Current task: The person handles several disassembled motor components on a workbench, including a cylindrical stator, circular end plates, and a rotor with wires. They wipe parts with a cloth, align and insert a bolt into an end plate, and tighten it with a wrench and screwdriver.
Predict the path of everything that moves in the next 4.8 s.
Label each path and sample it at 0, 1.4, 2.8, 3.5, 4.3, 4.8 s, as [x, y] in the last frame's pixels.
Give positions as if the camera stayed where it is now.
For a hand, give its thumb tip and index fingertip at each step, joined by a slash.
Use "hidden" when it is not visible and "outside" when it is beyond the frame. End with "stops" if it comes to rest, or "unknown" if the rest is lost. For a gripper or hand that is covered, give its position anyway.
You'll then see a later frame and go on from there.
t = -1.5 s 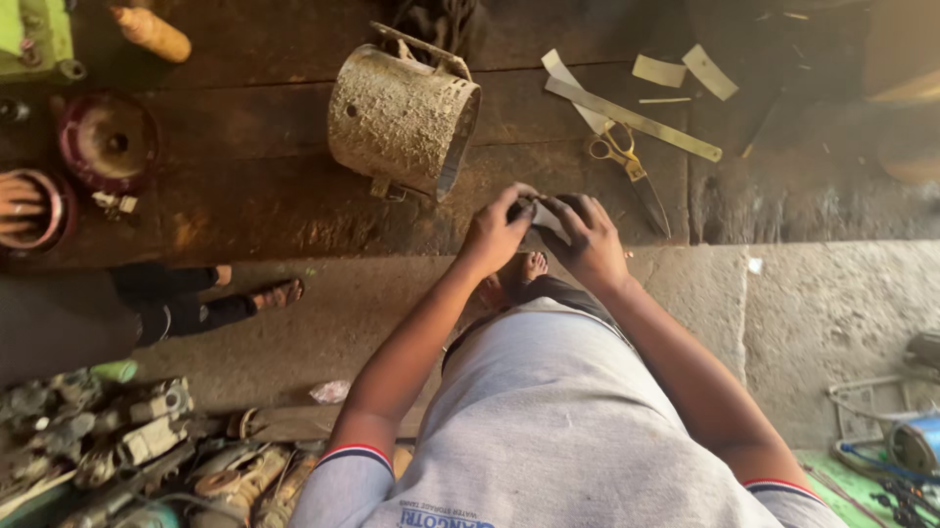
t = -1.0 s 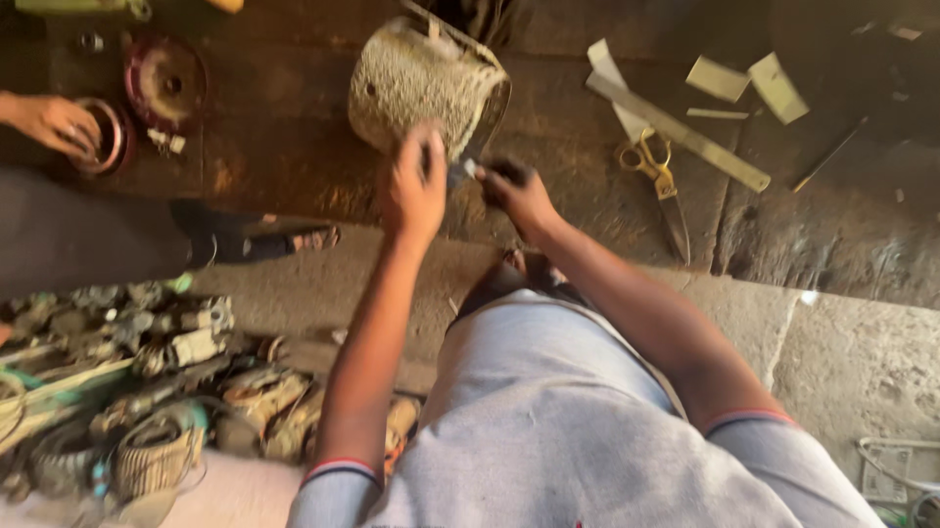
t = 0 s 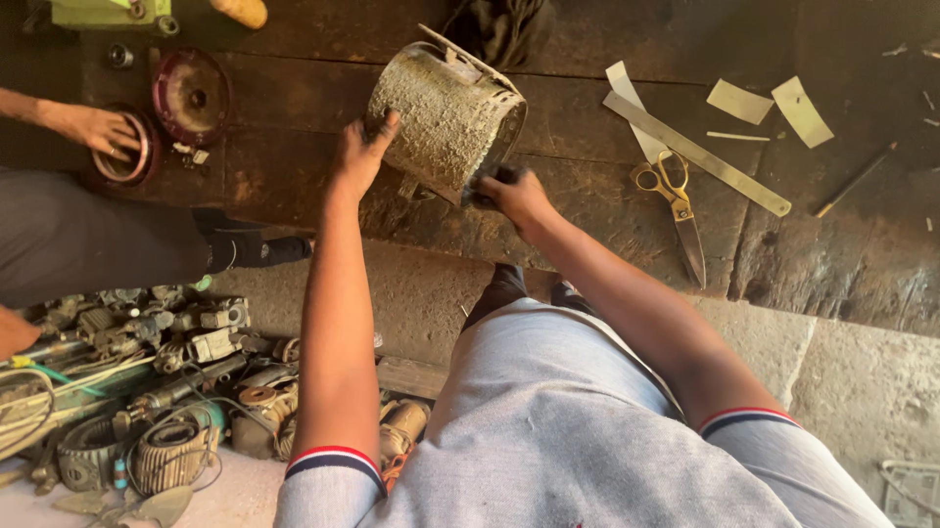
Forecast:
crusty cylindrical motor housing: [446, 119] [434, 114] [422, 154] [379, 169] [393, 168] [390, 183]
left hand: [392, 119]/[351, 117] [379, 118]/[367, 118] [439, 138]/[421, 153] [319, 155]/[261, 128] [319, 122]/[336, 124] [300, 169]/[314, 165]
right hand: [481, 177]/[479, 175] [468, 189]/[476, 192] [602, 212]/[610, 209] [455, 255]/[437, 203] [432, 220]/[426, 188] [455, 217]/[467, 170]

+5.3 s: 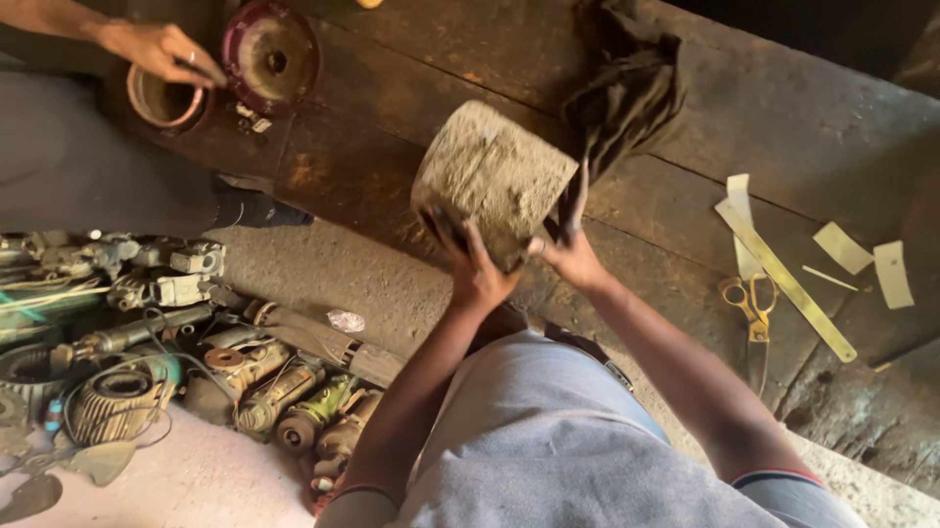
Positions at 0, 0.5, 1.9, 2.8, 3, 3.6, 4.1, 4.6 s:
crusty cylindrical motor housing: [495, 182] [479, 31] [450, 23] stops
maroon end plate with grey interior: [272, 57] [272, 57] [642, 269] [640, 269] [632, 255] [628, 218] [628, 241] [648, 249]
dark cloth rag: [629, 91] [629, 91] [629, 91] [629, 91] [629, 91] [686, 75] [717, 228] [660, 215]
left hand: [538, 257]/[466, 226] [364, 81]/[322, 43] [601, 274]/[607, 265] [357, 146]/[353, 130] [447, 160]/[453, 141] [685, 129]/[687, 140] [596, 207]/[580, 187] [592, 215]/[591, 202]
right hand: [531, 251]/[589, 166] [592, 166]/[604, 133] [684, 291]/[700, 270] [669, 287]/[699, 274] [671, 274]/[701, 258] [724, 261]/[710, 229] [712, 260]/[725, 239] [641, 275]/[627, 256]

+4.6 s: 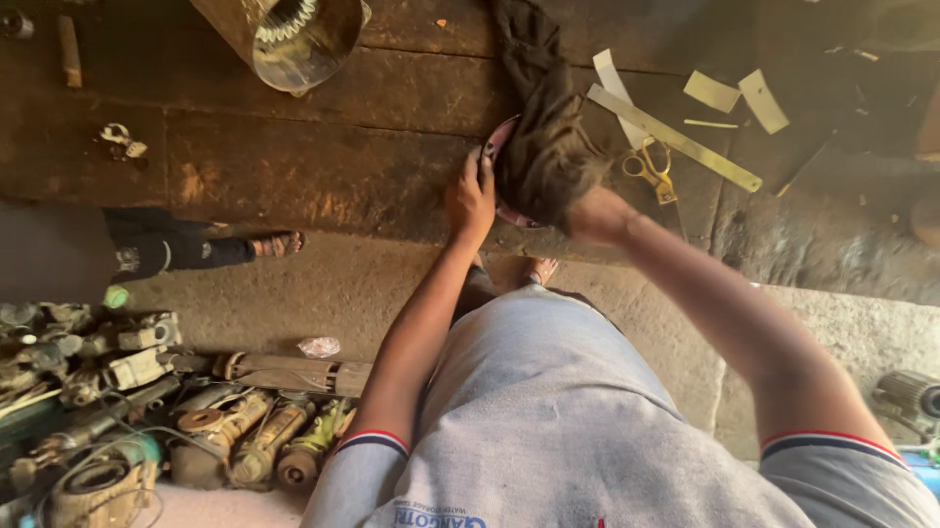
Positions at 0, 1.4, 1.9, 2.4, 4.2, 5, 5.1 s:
maroon end plate with grey interior: [529, 172] [561, 169] [564, 163] [561, 170] [479, 170] stops
dark cloth rag: [549, 139] [590, 120] [563, 137] [569, 127] hidden [876, 175] [876, 175]
steel ruler: [674, 138] [674, 138] [674, 138] [674, 138] [674, 138] [735, 126] [751, 125]
long white paper strip: [620, 97] [620, 97] [620, 97] [620, 97] [620, 97] [730, 68] [740, 67]
short cream paper strip: [711, 92] [711, 92] [711, 92] [711, 92] [711, 92] [721, 91] [739, 87]
left hand: [488, 161]/[484, 149] [528, 152]/[520, 123] [531, 150]/[524, 125] [523, 151]/[515, 125] [437, 182]/[421, 166] stops
right hand: [557, 203]/[540, 190] [604, 171]/[595, 140] [562, 185]/[554, 175] [571, 175]/[570, 152] outside [688, 169]/[697, 137] [684, 163]/[693, 137]

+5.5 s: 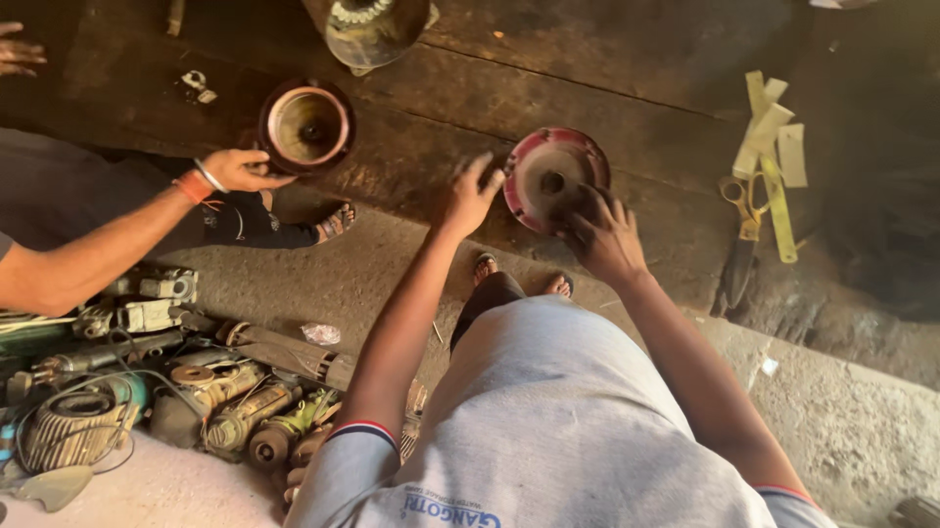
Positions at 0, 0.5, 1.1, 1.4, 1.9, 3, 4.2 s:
maroon end plate with grey interior: [557, 180] [631, 170] stops
maroon end cover with inner metal ring: [307, 128] [253, 112] [462, 108] [471, 88] [572, 7] [490, 165] [847, 271]
left hand: [493, 171]/[478, 150] [356, 161]/[340, 137] [514, 235]/[519, 208] [514, 223]/[515, 201] [476, 182]/[473, 160] [475, 192]/[453, 175] [779, 268]/[865, 292]
right hand: [565, 235]/[562, 214] [625, 233]/[647, 216] [599, 222]/[603, 188] [595, 224]/[610, 190] [647, 229]/[671, 201] [641, 222]/[664, 197] [669, 291]/[671, 239]

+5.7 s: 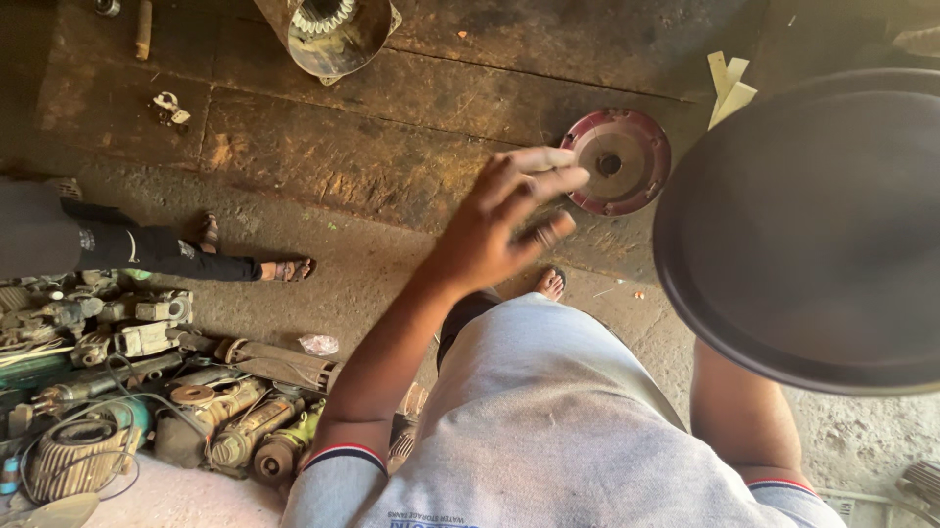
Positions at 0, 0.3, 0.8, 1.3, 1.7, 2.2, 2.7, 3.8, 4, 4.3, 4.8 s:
maroon end cover with inner metal ring: [822, 232] [784, 218] [776, 193] [877, 206] [818, 188] [781, 187] [674, 209] [818, 192] [735, 175] [632, 182] [486, 183]
left hand: [575, 229]/[581, 176] [641, 368]/[688, 315] [828, 303]/[899, 280] [604, 208]/[615, 180] [556, 176]/[561, 142] [589, 238]/[595, 158] [632, 352]/[670, 275] [578, 211]/[582, 138] [600, 234]/[597, 141] [585, 219]/[583, 155] [458, 192]/[437, 170]
right hand: [771, 265]/[753, 200] [732, 263]/[703, 202] [760, 276]/[726, 214] [799, 276]/[760, 213] [777, 268]/[728, 207] [748, 247]/[685, 189] [665, 256]/[616, 210] [777, 245]/[758, 267] [716, 227]/[682, 240] [644, 232]/[599, 240] [595, 215]/[605, 186]

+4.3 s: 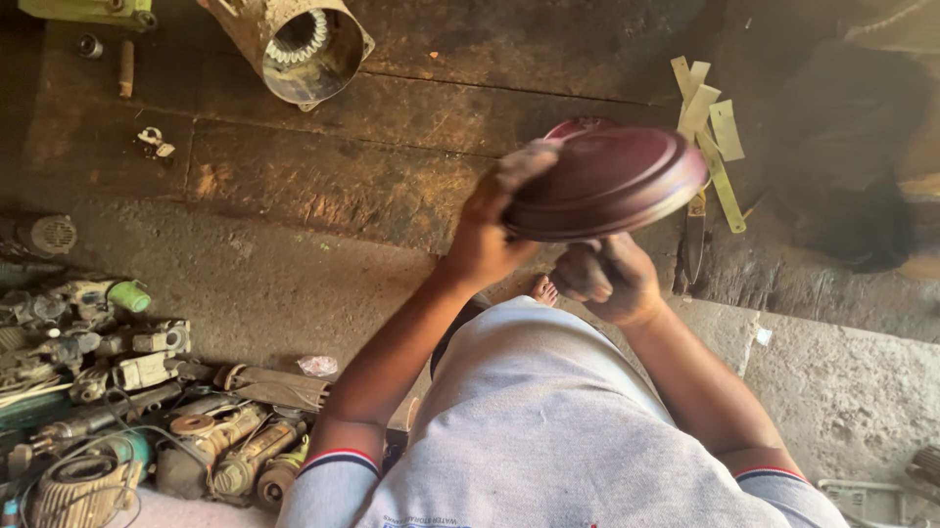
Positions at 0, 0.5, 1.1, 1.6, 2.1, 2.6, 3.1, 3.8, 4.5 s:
maroon end plate with grey interior: [582, 135] [574, 160] [590, 187] [593, 187] [593, 187] [593, 187] [593, 187] hidden hidden
maroon end cover with inner metal ring: [605, 183] [475, 195] [454, 194] [459, 196] [450, 189] stops
copper-wound rotor with red and yellow wires: hidden hidden hidden hidden [571, 38] [589, 45] [587, 52] [732, 176] [786, 229]
left hand: [562, 221]/[551, 159] [447, 205]/[425, 185] [422, 201]/[398, 176] [437, 203]/[442, 191] [448, 179]/[442, 163] [580, 71]/[570, 35] [599, 65]/[593, 47] [686, 155]/[663, 142] [712, 260]/[723, 203]
right hand: [620, 230]/[577, 241] [579, 219]/[587, 190] [630, 243]/[628, 223] [606, 256]/[604, 231] [622, 253]/[622, 228] [607, 247]/[613, 222] [621, 242]/[632, 218] [696, 256]/[749, 123] [750, 321]/[784, 167]

